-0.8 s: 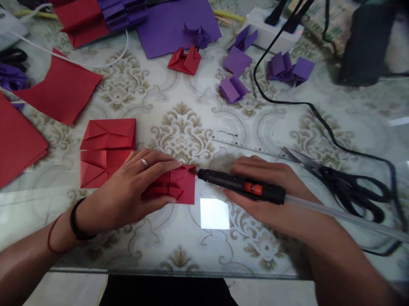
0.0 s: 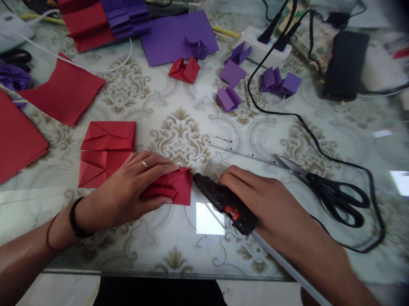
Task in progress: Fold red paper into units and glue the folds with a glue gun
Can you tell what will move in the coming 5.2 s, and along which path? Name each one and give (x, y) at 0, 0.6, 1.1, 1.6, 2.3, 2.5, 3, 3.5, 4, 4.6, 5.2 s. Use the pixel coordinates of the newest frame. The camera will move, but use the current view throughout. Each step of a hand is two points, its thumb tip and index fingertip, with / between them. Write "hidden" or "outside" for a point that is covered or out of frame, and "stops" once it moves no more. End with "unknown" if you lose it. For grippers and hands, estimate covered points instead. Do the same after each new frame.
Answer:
black hot glue gun: (224, 201) (238, 195) (248, 161) (244, 167) stops
left hand: (169, 194)/(181, 170) (166, 193)/(179, 170) (164, 193)/(176, 182) (166, 195)/(177, 183) (165, 196)/(174, 189) (166, 195)/(174, 186) (167, 197)/(169, 190) (168, 198)/(174, 185) (170, 203)/(180, 181) (173, 213)/(180, 178) (159, 190)/(165, 175)
right hand: (227, 195)/(225, 202) (241, 195)/(233, 194) (253, 166)/(250, 156) (206, 192)/(178, 183) (214, 194)/(178, 181) (216, 191)/(181, 181) (213, 190)/(178, 177) (213, 184)/(184, 175) (220, 180)/(192, 169) (229, 175)/(205, 174) (213, 163)/(218, 182)

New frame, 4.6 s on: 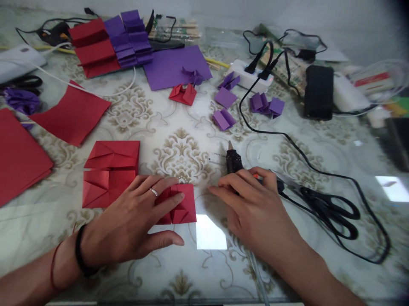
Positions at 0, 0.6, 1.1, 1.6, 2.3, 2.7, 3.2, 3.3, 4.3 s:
folded red paper unit: (175, 204) (169, 211) (176, 219) (174, 235) (174, 246) stops
left hand: (181, 234)/(186, 197) (164, 208)/(170, 193) (184, 297)/(175, 213) (174, 223)/(164, 239) (177, 238)/(154, 240) (179, 241)/(149, 238) (181, 241)/(151, 238) (181, 240)/(149, 236) (181, 232)/(160, 241)
right hand: (231, 192)/(209, 191) (216, 182)/(222, 200) (183, 211)/(188, 218) (182, 225)/(190, 235) (177, 224)/(191, 244) (175, 235)/(190, 244) (176, 232)/(196, 243) (176, 231)/(195, 245) (179, 222)/(188, 233)

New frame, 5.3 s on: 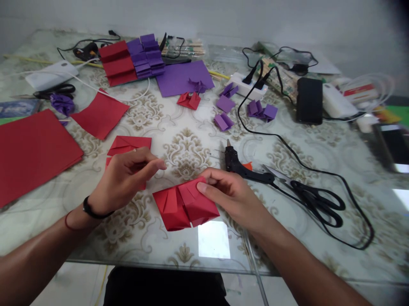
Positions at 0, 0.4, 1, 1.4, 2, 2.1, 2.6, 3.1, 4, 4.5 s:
folded red paper unit: (185, 204) (183, 201) (179, 196) (179, 198) (175, 197) (173, 197) (173, 197) (174, 189) (175, 168) (175, 170)
left hand: (164, 162)/(161, 174) (166, 160)/(174, 171) (181, 193)/(179, 185) (181, 196)/(182, 182) (179, 193)/(178, 173) (180, 194)/(176, 174) (180, 193)/(173, 175) (179, 180)/(173, 154) (171, 174)/(165, 158) (163, 175)/(169, 175)
right hand: (195, 183)/(199, 193) (194, 187)/(200, 191) (181, 198)/(184, 197) (183, 198)/(188, 204) (183, 190)/(193, 203) (185, 189)/(192, 201) (188, 188)/(194, 202) (195, 178)/(198, 192) (242, 168)/(245, 168) (248, 173)/(246, 160)

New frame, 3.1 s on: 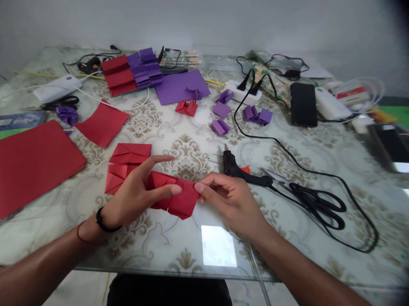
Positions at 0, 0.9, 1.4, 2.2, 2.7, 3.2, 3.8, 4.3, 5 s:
black hot glue gun: (236, 171) (236, 171) (238, 167) (202, 182) (196, 182) (198, 183) (201, 188) (198, 194) (189, 202)
folded red paper unit: (174, 194) (174, 174) stops
left hand: (178, 185)/(172, 160) (170, 179)/(165, 164) (163, 180)/(169, 180) (164, 184)/(165, 183) (165, 180)/(165, 182) stops
right hand: (194, 183)/(197, 196) (240, 172)/(243, 171) (247, 176)/(244, 164) (203, 192)/(213, 198) (200, 190)/(209, 197) (200, 189)/(211, 195) (203, 194)/(211, 200) (200, 198)/(207, 204) (187, 204)/(194, 210)

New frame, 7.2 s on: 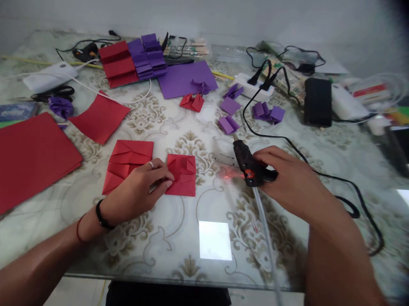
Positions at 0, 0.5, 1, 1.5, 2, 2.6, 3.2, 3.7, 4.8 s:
black hot glue gun: (251, 167) (237, 167) stops
folded red paper unit: (181, 175) (182, 174) (182, 175) (181, 175) (180, 175) (181, 176) (181, 175) (185, 167) (175, 181)
left hand: (169, 180)/(174, 184) (170, 184)/(178, 182) (173, 185)/(177, 191) (174, 195)/(177, 184) (170, 199)/(172, 190) (170, 201)/(167, 198) (168, 187)/(174, 175) (178, 184)/(169, 162) unknown
right hand: (248, 171)/(248, 168) (251, 168)/(240, 159) (196, 186)/(197, 182) (197, 175)/(195, 177) (214, 159)/(220, 171) (203, 179)/(202, 186) (194, 183)/(197, 186) (191, 181)/(201, 192) (181, 197)/(199, 209)

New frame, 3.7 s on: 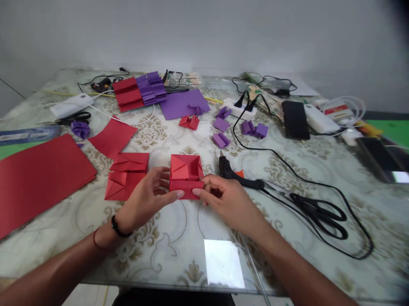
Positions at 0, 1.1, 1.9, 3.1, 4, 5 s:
folded red paper unit: (187, 177) (179, 189) (182, 184) (182, 182) (169, 171) (172, 172)
right hand: (193, 188)/(201, 198) (185, 202)/(200, 212) (188, 196)/(201, 207) (187, 198)/(200, 209) (215, 177)/(207, 180) (206, 177)/(205, 186)

